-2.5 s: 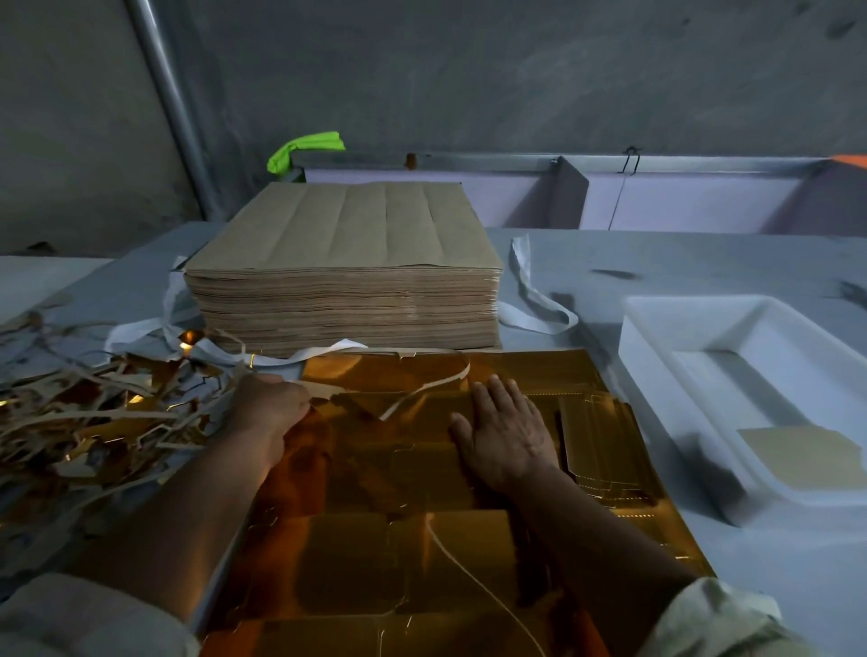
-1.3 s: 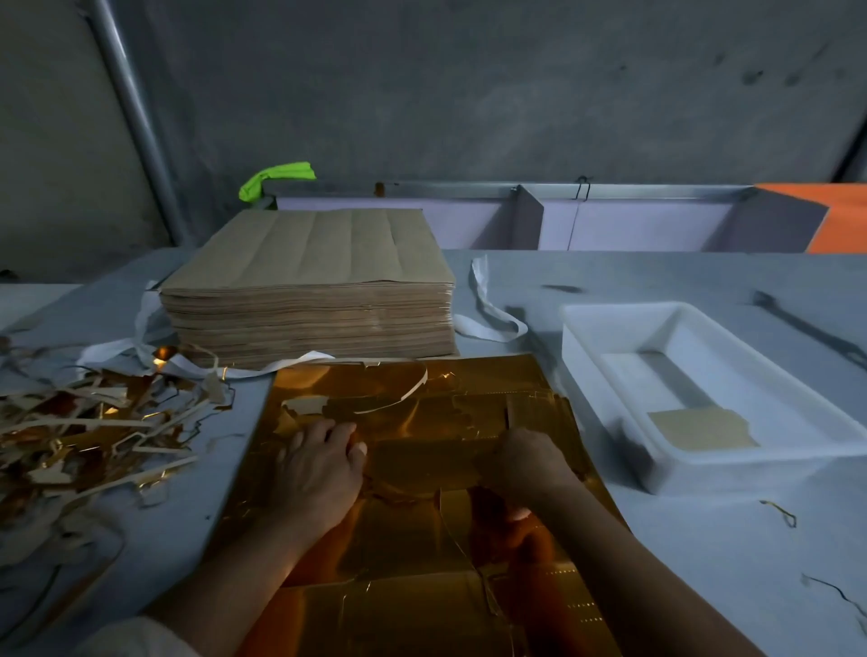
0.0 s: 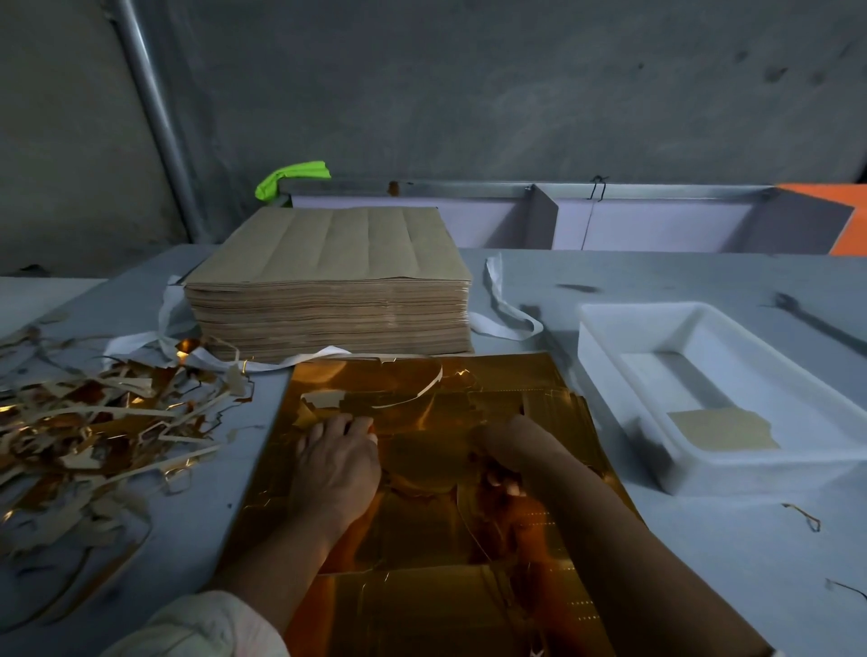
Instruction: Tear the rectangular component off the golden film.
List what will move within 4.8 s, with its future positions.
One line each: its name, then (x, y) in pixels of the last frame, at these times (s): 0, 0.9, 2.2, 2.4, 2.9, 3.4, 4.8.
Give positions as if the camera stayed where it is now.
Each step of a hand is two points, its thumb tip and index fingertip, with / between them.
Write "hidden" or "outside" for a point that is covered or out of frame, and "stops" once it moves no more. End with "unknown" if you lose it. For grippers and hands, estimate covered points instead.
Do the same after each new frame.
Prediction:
rectangular gold foil card pieces: (429, 458) (432, 457) (440, 452) (439, 452) (440, 450) (443, 437) (427, 429)
left hand: (371, 431)/(370, 413) (370, 432)/(369, 413) (373, 431)/(372, 405) (374, 431)/(386, 401) (379, 438)/(395, 416) (381, 436)/(390, 419) (377, 401)/(387, 416)
right hand: (472, 438)/(478, 458) (477, 397)/(476, 403) (477, 434)/(480, 442) (471, 433)/(476, 442) (472, 433)/(475, 442) (485, 423)/(482, 431) (478, 418)/(476, 437)

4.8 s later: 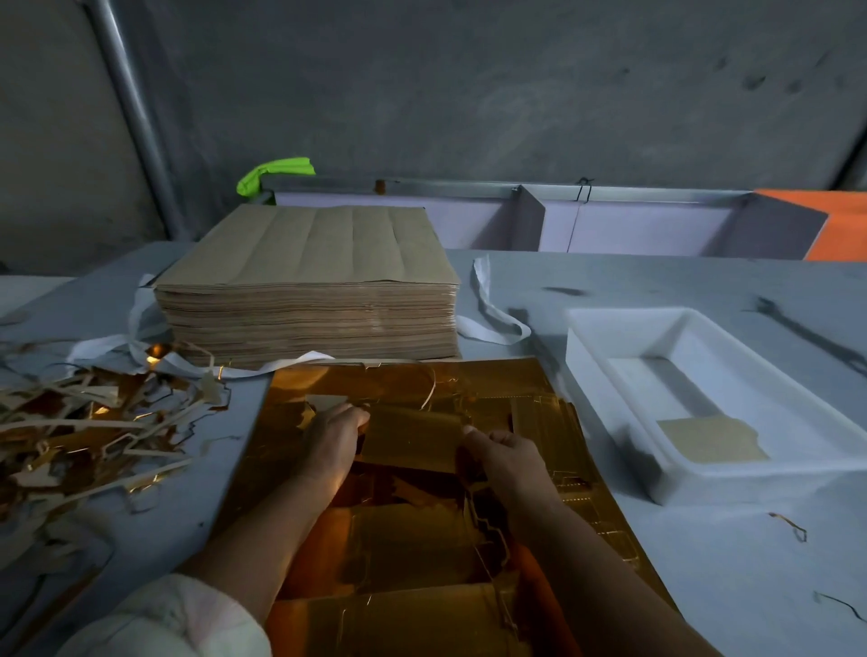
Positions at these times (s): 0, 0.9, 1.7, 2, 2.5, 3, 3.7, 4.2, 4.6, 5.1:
rectangular gold foil card pieces: (412, 440) (397, 417) (391, 448) (397, 448) (401, 450) (402, 452) (406, 447) (413, 453) (417, 456) (408, 443)
left hand: (360, 411)/(370, 425) (339, 398)/(352, 415) (342, 411)/(343, 427) (349, 411)/(354, 429) (357, 412)/(361, 431) (359, 414)/(361, 432) (359, 413)/(360, 433) (363, 416)/(364, 434) (365, 415)/(370, 436) (358, 407)/(361, 415)
right hand: (465, 429)/(463, 449) (471, 417)/(472, 426) (451, 418)/(456, 424) (453, 408)/(452, 417) (444, 413)/(449, 423) (447, 414)/(454, 428) (451, 397)/(468, 381) (442, 402)/(444, 415) (449, 402)/(448, 412) (459, 407)/(452, 413)

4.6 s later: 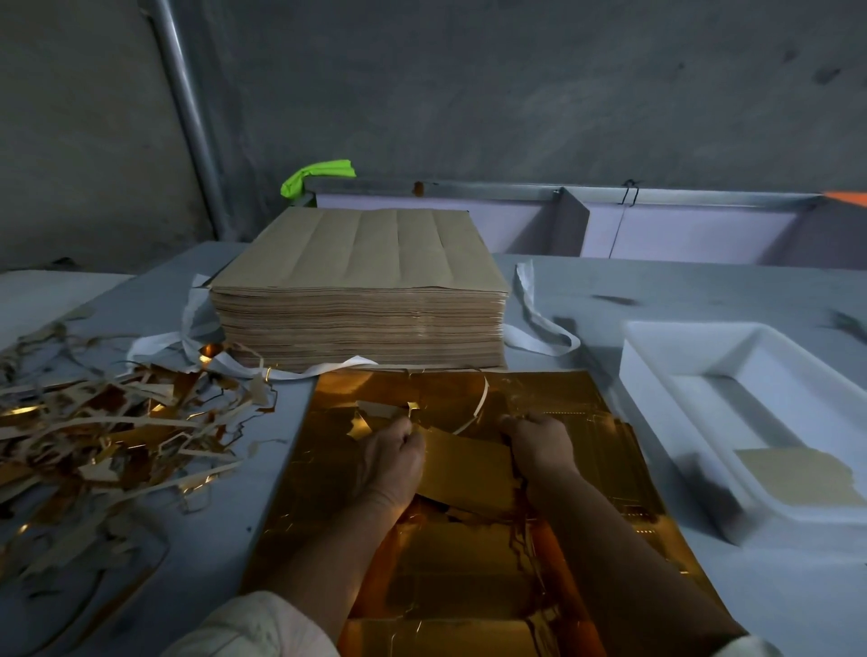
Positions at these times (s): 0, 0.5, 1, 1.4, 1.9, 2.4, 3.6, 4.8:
rectangular gold foil card pieces: (465, 471) (455, 458) (441, 432) (450, 434) (456, 430) (462, 427) (466, 427) (472, 424)
left hand: (412, 426)/(418, 448) (405, 417)/(409, 426) (385, 400)/(390, 412) (391, 401)/(392, 414) (394, 398)/(404, 412) (394, 426)/(405, 395) (400, 393)/(408, 397) (398, 351)/(439, 402)
right hand: (499, 417)/(498, 427) (509, 422)/(502, 428) (515, 425)/(501, 437) (480, 410)/(483, 425) (496, 426)/(499, 417) (510, 424)/(514, 413) stops

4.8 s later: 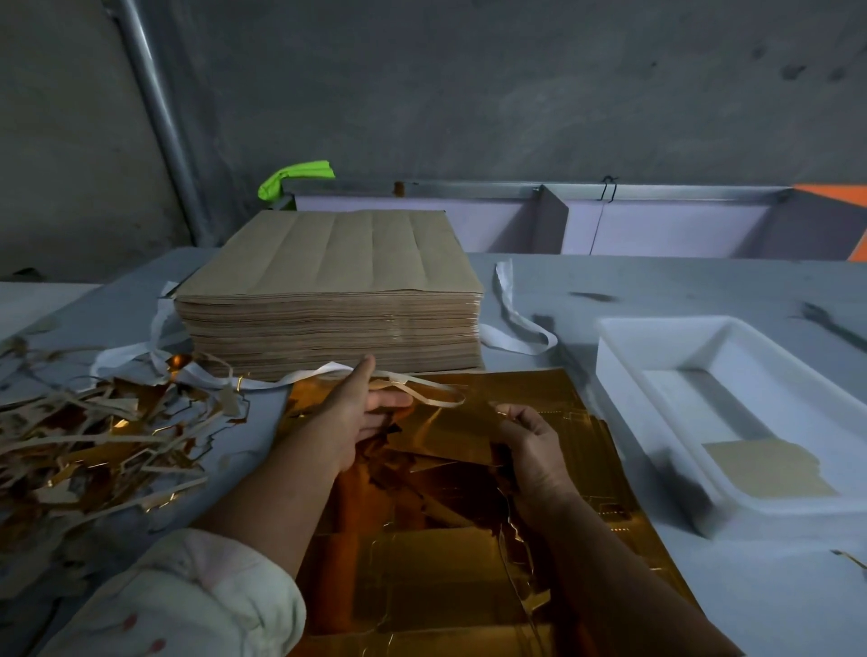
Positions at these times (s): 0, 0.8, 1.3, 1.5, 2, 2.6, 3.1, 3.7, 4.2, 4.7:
rectangular gold foil card pieces: (447, 428) (453, 426) (456, 415) (459, 416) (453, 412) (438, 424) (418, 442) (444, 469) (443, 458) (444, 421)
left hand: (371, 357)/(414, 407) (379, 360)/(393, 393) (376, 367)/(383, 392) (395, 377)/(388, 400) (399, 381)/(364, 390) (418, 404)/(404, 436) (409, 442)/(382, 437) (399, 446)/(385, 440) (400, 431)/(385, 436) (423, 414)/(402, 415)
right hand: (483, 426)/(483, 416) (485, 422)/(487, 412) (499, 427)/(498, 415) (501, 429)/(496, 415) (496, 430)/(494, 406) (475, 428)/(475, 404) (494, 451)/(490, 451) (528, 446)/(519, 457) (486, 466)/(480, 481) (524, 436)/(506, 452)

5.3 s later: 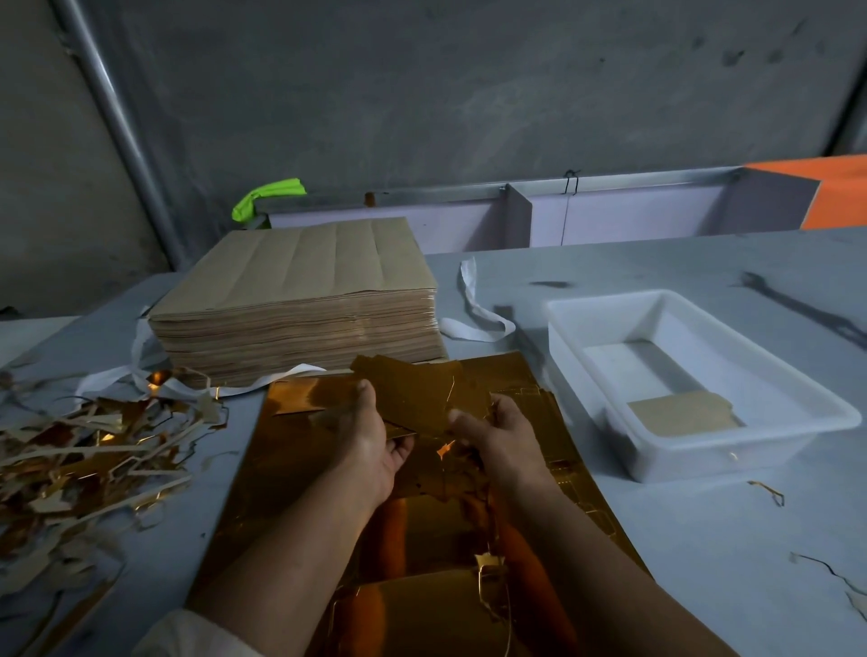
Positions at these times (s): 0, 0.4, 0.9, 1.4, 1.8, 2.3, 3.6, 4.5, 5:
rectangular gold foil card pieces: (412, 397) (414, 400) (424, 403) (440, 396) (446, 377) (459, 390) (458, 393) (458, 388) (446, 388)
left hand: (369, 383)/(378, 395) (362, 390)/(362, 381) (379, 405)/(371, 395) (408, 409)/(382, 388) (418, 390)/(391, 374) (434, 398)/(416, 386) (436, 405)/(418, 386) (422, 388)/(412, 373) (402, 390)/(384, 370)
right hand: (450, 415)/(463, 409) (472, 414)/(471, 409) (497, 406)/(476, 413) (498, 381)/(487, 389) (455, 433)/(442, 421) (425, 467)/(408, 456) (481, 409)/(463, 432) (492, 404)/(474, 420) (476, 401)/(465, 419)

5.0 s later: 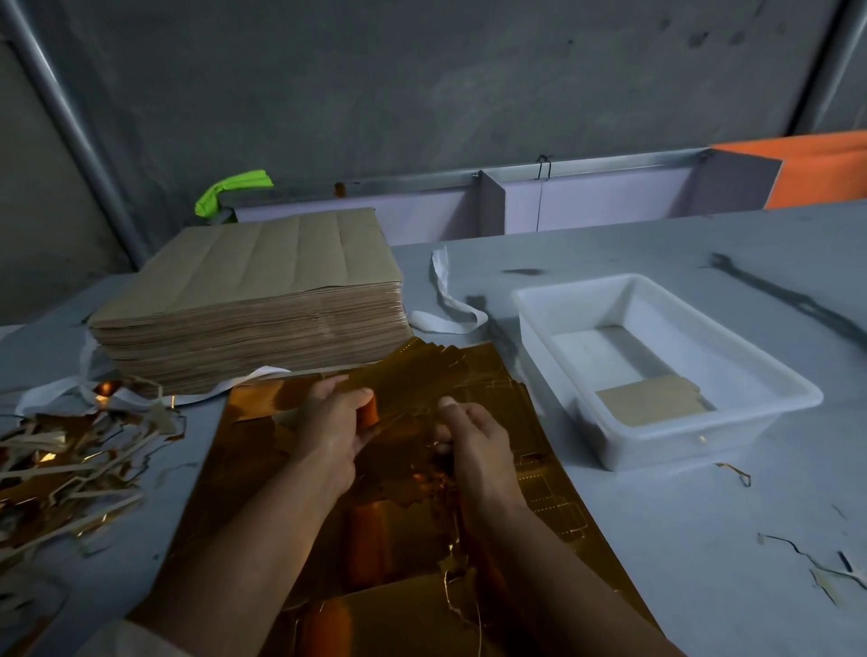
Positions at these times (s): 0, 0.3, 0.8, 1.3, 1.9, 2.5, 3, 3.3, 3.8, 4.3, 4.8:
rectangular gold foil card pieces: (412, 386) (402, 393) (399, 385) (389, 386) (392, 387) (399, 388) (396, 394) (394, 398) (394, 401) (386, 405) (394, 411)
left hand: (367, 390)/(348, 370) (370, 390)/(348, 374) (364, 366)/(349, 357) (360, 349)/(348, 356) (363, 350)/(346, 357) (362, 364)/(346, 369) (361, 379)/(345, 382) (362, 383)/(348, 385) (362, 386)/(348, 385) (351, 382)/(328, 372) (385, 404)/(375, 395)
right hand: (441, 399)/(431, 418) (385, 457)/(376, 467) (384, 454)/(377, 464) (385, 447)/(378, 456) (393, 441)/(386, 448) (419, 432)/(420, 429) (447, 414)/(457, 406) (443, 416)/(438, 419) (441, 416)/(437, 427) (430, 420)/(431, 433) (419, 421)/(421, 431)

